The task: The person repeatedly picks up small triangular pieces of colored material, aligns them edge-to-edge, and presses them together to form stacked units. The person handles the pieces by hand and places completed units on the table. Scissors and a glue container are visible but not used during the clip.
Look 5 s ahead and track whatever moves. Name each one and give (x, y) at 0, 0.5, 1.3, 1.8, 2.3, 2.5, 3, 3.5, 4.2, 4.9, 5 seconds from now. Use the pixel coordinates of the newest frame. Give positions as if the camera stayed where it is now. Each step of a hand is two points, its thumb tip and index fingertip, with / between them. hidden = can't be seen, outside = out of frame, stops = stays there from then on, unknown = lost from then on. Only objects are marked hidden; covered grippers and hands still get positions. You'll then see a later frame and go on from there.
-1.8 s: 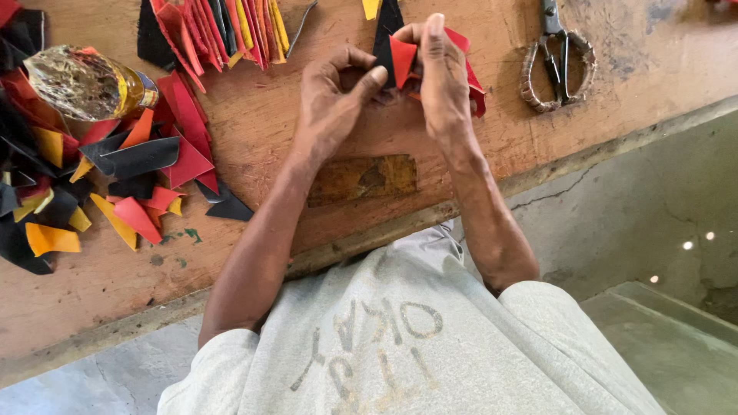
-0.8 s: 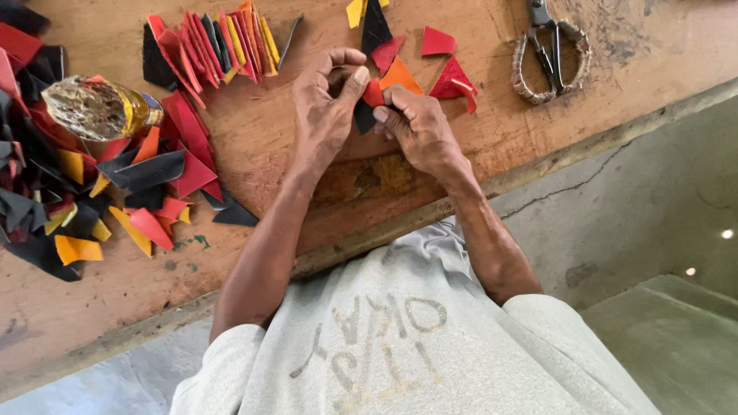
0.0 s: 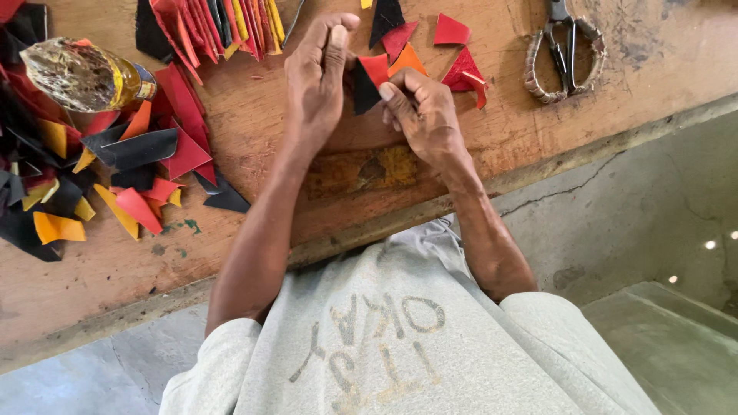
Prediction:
red and black joined piece: (369, 82) (378, 62) (376, 82) (376, 80) (379, 72) (381, 68) (385, 60) (383, 63) (395, 48) (375, 63) (376, 64)
left hand: (345, 28)/(353, 17) (378, 89)/(374, 39) (378, 63)/(373, 43) (372, 57)/(362, 22) (349, 32)/(352, 13) (343, 25)/(350, 21) (350, 31)/(357, 12) (355, 38)/(354, 7) (358, 47)/(371, 38) (375, 53)/(378, 39) (376, 52)/(378, 38)
right hand: (381, 88)/(382, 97) (390, 85)/(395, 90) (380, 94)/(388, 97) (385, 88)/(386, 93) (390, 83)/(392, 88) (396, 80)/(396, 84) (407, 70)/(402, 70) (403, 71)/(399, 77) (424, 56)/(416, 61) (384, 96)/(389, 29) (377, 106)/(377, 26)

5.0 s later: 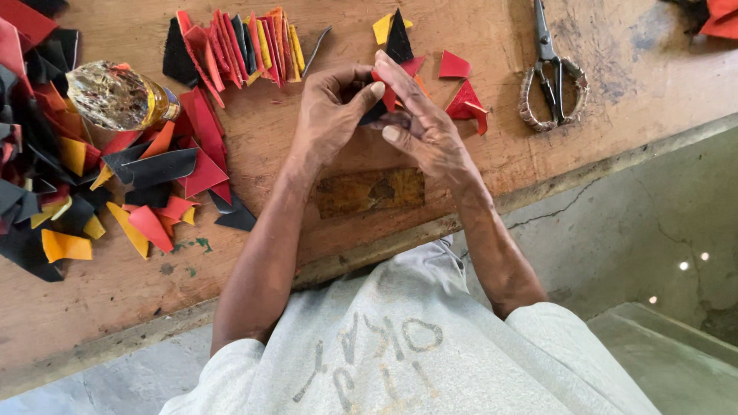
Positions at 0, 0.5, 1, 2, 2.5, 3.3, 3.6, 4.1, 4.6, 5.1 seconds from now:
red and black joined piece: (382, 97) (377, 84) (377, 77) (387, 86) (384, 87) hidden hidden hidden hidden hidden
narrow black strip: (316, 51) (316, 51) (316, 51) (316, 51) (316, 51) (316, 51) (329, 63) (346, 80) (372, 72) (389, 90)
orange triangular piece: (421, 85) (421, 85) (421, 85) (421, 85) (421, 85) (421, 85) (421, 85) (421, 85) (430, 98) (414, 121)
left hand: (381, 86)/(382, 75) (368, 84)/(361, 69) (371, 81)/(365, 63) (383, 91)/(370, 74) (379, 88)/(366, 70) (268, 34)/(272, 23) (272, 37)/(274, 34) (301, 52)/(286, 23) (359, 83)/(361, 65) (370, 92)/(381, 85)
right hand: (383, 133)/(384, 64) (383, 139)/(406, 55) (377, 143)/(397, 68) (367, 156)/(403, 63) (369, 153)/(406, 64) (351, 43)/(349, 36) (306, 58)/(314, 56) (345, 97)/(369, 45) (417, 120)/(430, 84) (409, 144)/(409, 120)

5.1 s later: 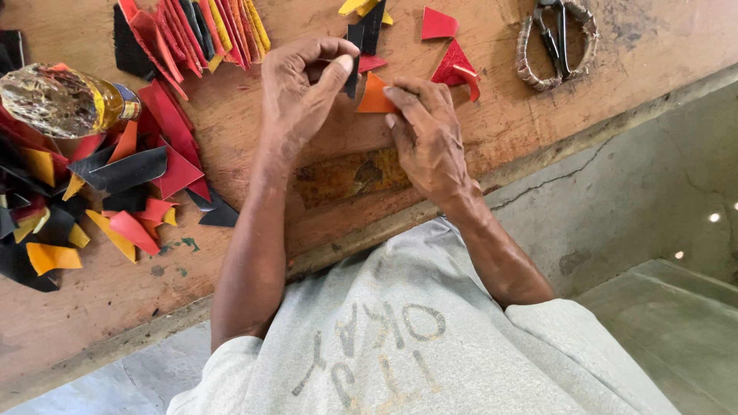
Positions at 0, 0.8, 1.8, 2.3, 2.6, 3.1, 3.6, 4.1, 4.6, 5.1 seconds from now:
narrow black strip: (353, 60) (350, 48) (308, 41) (312, 35) (336, 48) (333, 40) (347, 51) (349, 56) (354, 61) (356, 63)
yellow tapered piece: (360, 6) (363, 8) (384, 71) (383, 83) (405, 37) (374, 64) (374, 52) (372, 57) stops
black triangular piece: (372, 27) (372, 27) (346, 37) (347, 78) (334, 96) stops
left hand: (344, 61)/(355, 52) (347, 60)/(348, 32) (315, 41)/(308, 37) (324, 33)/(311, 38) (347, 45)/(338, 51) (328, 44)/(319, 22) (346, 63)/(326, 28) (351, 64)/(348, 43) (355, 67)/(353, 46) (357, 72)/(352, 42)
right hand: (392, 117)/(389, 90) (370, 4)/outside (383, 88)/(395, 65) (387, 96)/(387, 80) (402, 65)/(409, 50) (404, 63)/(386, 68) (371, 87)/(375, 40) (368, 85)/(374, 41) (366, 92)/(373, 35) (367, 93)/(376, 36)

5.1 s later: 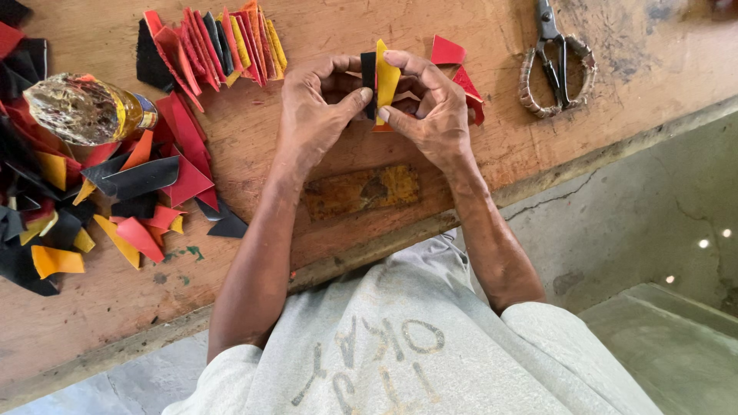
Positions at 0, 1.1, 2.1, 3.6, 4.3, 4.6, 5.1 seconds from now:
narrow black strip: (369, 83) (364, 72) (378, 75) (390, 77) (396, 77) (418, 75) (394, 71)
yellow tapered piece: (386, 80) (388, 76) (393, 68) (372, 85) (377, 84) (369, 74) (368, 75)
left hand: (369, 91)/(366, 63) (363, 82)/(362, 60) (370, 98)/(373, 71) (371, 106)/(382, 56) (371, 108)/(386, 59) (361, 103)/(372, 41) (369, 106)/(373, 42)
right hand: (378, 111)/(389, 58) (380, 108)/(394, 54) (381, 108)/(402, 43) (394, 75)/(397, 61) (401, 64)/(402, 56) (423, 54)/(429, 48) (399, 58)/(400, 46)

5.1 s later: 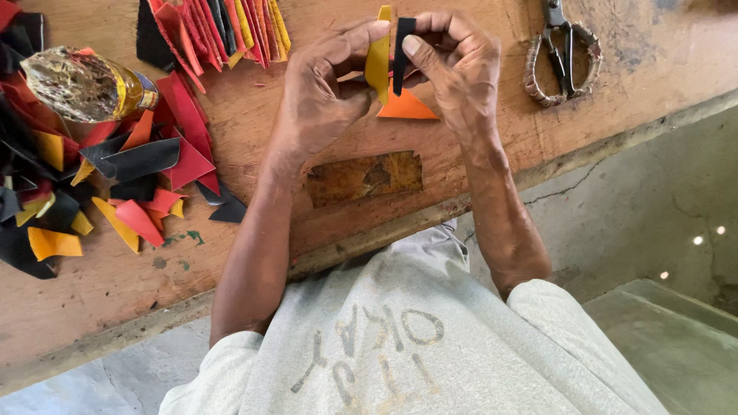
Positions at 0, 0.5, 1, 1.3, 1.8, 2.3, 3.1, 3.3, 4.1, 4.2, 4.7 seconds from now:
narrow black strip: (402, 54) (392, 72) (384, 73) (382, 73) (381, 71) (381, 74) (382, 71) (383, 68) (389, 72) (388, 72) (390, 62)
yellow tapered piece: (377, 58) (368, 82) (366, 84) (365, 84) (364, 82) (366, 86) (369, 82) (369, 70) (375, 77) (374, 77) (374, 63)
left hand: (377, 90)/(383, 22) (372, 58)/(373, 33) (367, 56)/(367, 43) (366, 55)/(366, 42) (365, 54)/(365, 41) (370, 55)/(371, 47) (369, 62)/(359, 37) (374, 71)/(363, 36) (374, 72)/(362, 23) (374, 70)/(361, 22) (382, 77)/(373, 43)
right hand: (409, 41)/(410, 29) (397, 50)/(399, 43) (388, 53)/(392, 50) (385, 53)/(389, 52) (384, 52)/(385, 48) (382, 54)/(385, 54) (384, 60)/(390, 58) (385, 57)/(388, 52) (391, 72)/(394, 55) (389, 70)/(395, 56) (390, 61)/(397, 51)

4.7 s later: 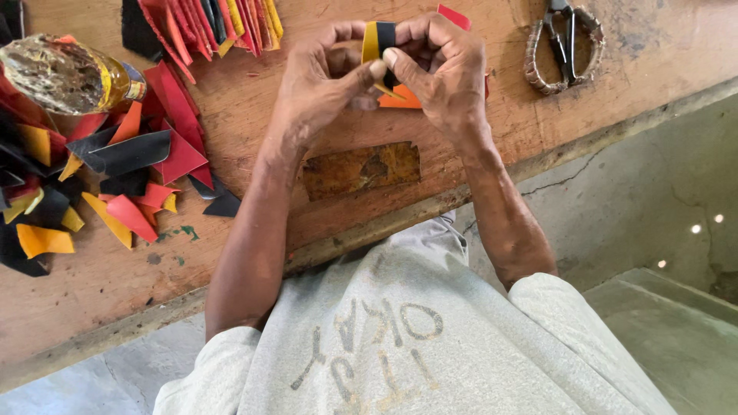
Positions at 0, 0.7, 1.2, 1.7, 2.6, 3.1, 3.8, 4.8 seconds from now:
narrow black strip: (387, 52) (379, 29) (393, 32) (387, 34) (390, 36) (386, 33) (393, 20) (397, 45)
yellow tapered piece: (371, 53) (368, 38) (374, 45) (369, 46) (369, 47) (368, 45) (376, 22) (393, 88)
left hand: (380, 68)/(370, 32) (366, 63)/(345, 20) (364, 57)/(370, 26) (364, 58)/(368, 20) (370, 54)/(370, 24) (371, 54)/(371, 28) (371, 61)/(372, 27) (388, 46)/(384, 45)
right hand: (388, 50)/(395, 40) (394, 52)/(398, 51) (397, 51)/(394, 60) (393, 60)/(395, 66) (393, 62)/(394, 59) (386, 57)/(388, 61) (383, 60)/(392, 71) (387, 46)/(390, 58)

